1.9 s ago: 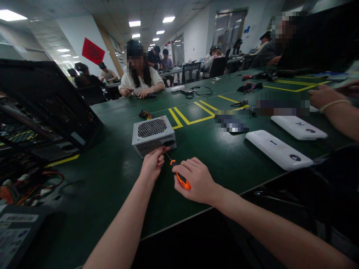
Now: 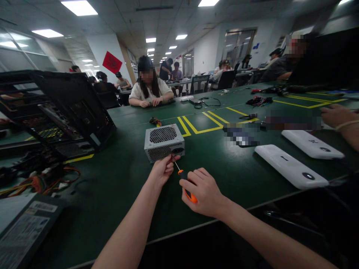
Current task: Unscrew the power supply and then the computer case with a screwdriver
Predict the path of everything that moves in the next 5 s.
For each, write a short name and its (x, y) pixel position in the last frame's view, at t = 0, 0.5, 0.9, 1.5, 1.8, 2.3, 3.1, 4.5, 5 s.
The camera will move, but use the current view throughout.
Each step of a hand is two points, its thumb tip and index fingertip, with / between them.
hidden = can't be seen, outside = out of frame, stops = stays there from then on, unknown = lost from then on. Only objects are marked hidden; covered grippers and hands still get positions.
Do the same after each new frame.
right hand: (185, 189)/(182, 185) (183, 189)/(179, 183) (183, 188)/(180, 181) (184, 186)/(179, 180) (183, 185)/(179, 179) (184, 183)/(179, 177) (183, 190)/(179, 184) (183, 185)/(179, 179) (183, 184)/(179, 179)

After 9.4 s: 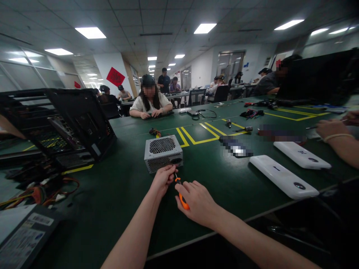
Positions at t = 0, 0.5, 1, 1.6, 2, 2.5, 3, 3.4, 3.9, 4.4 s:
orange and black screwdriver: (180, 188) (181, 188) (182, 187) (180, 188) (182, 188) (181, 188) (184, 187) (182, 186) (185, 177) (184, 176)
right hand: (179, 198)/(177, 191) (179, 197)/(178, 190) (181, 193)/(178, 187) (178, 200)/(176, 188) (183, 196)/(179, 190) (183, 189)/(181, 184) (182, 182)/(183, 184) (181, 182)/(182, 184) (189, 184)/(184, 177) (186, 177)/(184, 176)

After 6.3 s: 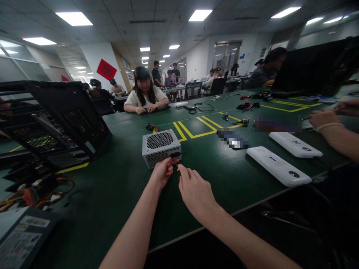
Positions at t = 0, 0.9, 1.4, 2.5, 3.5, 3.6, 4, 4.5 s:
orange and black screwdriver: (180, 172) (179, 175) (180, 172) (184, 172) (177, 180) (177, 182) (175, 181) (173, 183)
left hand: (172, 157)/(175, 160) (172, 158)/(175, 160) (177, 158)/(175, 163) (171, 156)/(173, 152) (169, 159)/(169, 153) (169, 159)/(169, 153) (162, 160)/(164, 161) (172, 162)/(172, 168)
right hand: (184, 179)/(178, 167) (178, 188)/(177, 188) (181, 187)/(175, 181) (185, 183)/(178, 177) (176, 197)/(172, 190) (175, 201)/(173, 190) (173, 208)/(173, 188) (173, 209)/(169, 193)

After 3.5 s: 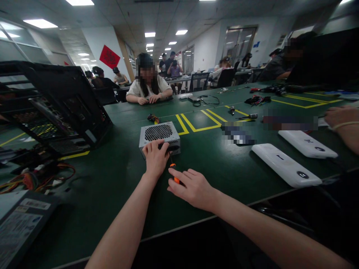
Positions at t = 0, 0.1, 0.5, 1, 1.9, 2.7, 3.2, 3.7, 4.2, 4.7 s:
orange and black screwdriver: (175, 173) (176, 175) (173, 175) (171, 177) (174, 174) (175, 173) (172, 177) (173, 176) (170, 177) (182, 176)
left hand: (168, 152)/(169, 146) (169, 152)/(169, 146) (161, 152)/(163, 154) (172, 155)/(171, 161) (165, 152)/(168, 154) (167, 152)/(170, 155) (169, 153)/(167, 158) (168, 153)/(170, 157) (169, 153)/(168, 158) (166, 153)/(168, 154)
right hand: (173, 190)/(170, 183) (172, 195)/(171, 184) (170, 201)/(170, 181) (170, 202)/(167, 187) (174, 192)/(169, 184) (176, 183)/(172, 181) (173, 192)/(167, 185) (170, 193)/(170, 185) (168, 199)/(166, 187) (186, 179)/(180, 170)

